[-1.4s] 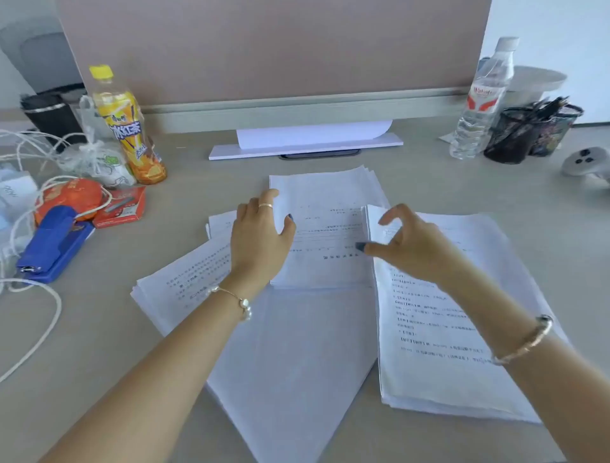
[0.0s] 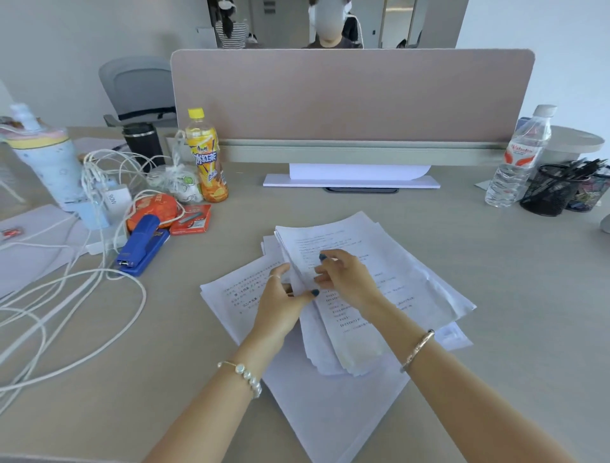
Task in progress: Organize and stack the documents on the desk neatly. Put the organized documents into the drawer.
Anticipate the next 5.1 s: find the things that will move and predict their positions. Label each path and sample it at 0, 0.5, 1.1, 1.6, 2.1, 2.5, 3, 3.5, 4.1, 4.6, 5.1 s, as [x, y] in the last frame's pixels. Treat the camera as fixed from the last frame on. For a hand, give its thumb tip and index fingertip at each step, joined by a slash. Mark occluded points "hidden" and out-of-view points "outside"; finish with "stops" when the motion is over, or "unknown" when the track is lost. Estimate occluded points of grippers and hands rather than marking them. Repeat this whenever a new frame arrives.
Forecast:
stack of printed white documents: [348, 305] [349, 290] [324, 325] [326, 319] [344, 288] [338, 288] [343, 284] [357, 257] [403, 155] [403, 196] [513, 205]
left hand: [318, 288]/[294, 262] [300, 291]/[298, 248] [265, 330]/[239, 302] [265, 313]/[268, 269] [289, 275]/[277, 227] [289, 276]/[284, 237] [301, 261]/[274, 222] [303, 243]/[302, 218] [348, 166]/[325, 136] [360, 230]/[350, 213] [463, 242]/[461, 234]
right hand: [323, 259]/[316, 257] [385, 269]/[412, 242] [363, 304]/[384, 304] [361, 309]/[368, 282] [380, 288]/[393, 260] [374, 292]/[388, 261] [376, 296]/[388, 263] [389, 277]/[410, 249] [429, 198]/[453, 170] [438, 237]/[456, 222] [592, 280]/[591, 262]

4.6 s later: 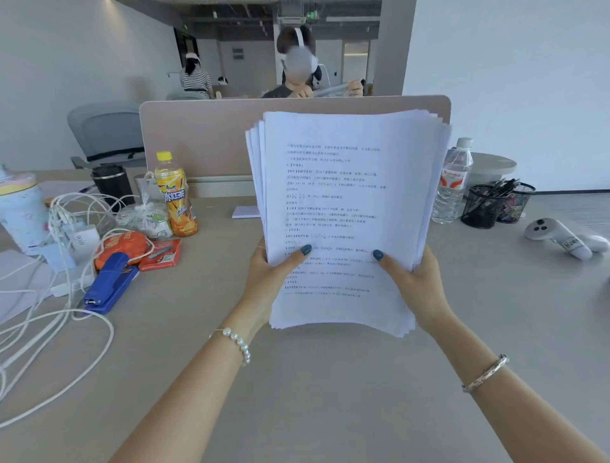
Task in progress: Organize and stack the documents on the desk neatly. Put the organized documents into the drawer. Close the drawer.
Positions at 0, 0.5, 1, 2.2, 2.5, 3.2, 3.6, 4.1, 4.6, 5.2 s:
stack of printed white documents: [345, 220] [424, 221] outside outside outside outside outside outside hidden hidden
left hand: [311, 251]/[302, 237] [392, 254]/[391, 248] outside outside outside outside outside outside outside outside
right hand: [376, 253]/[388, 239] [488, 277]/[490, 262] outside outside outside outside outside outside outside outside

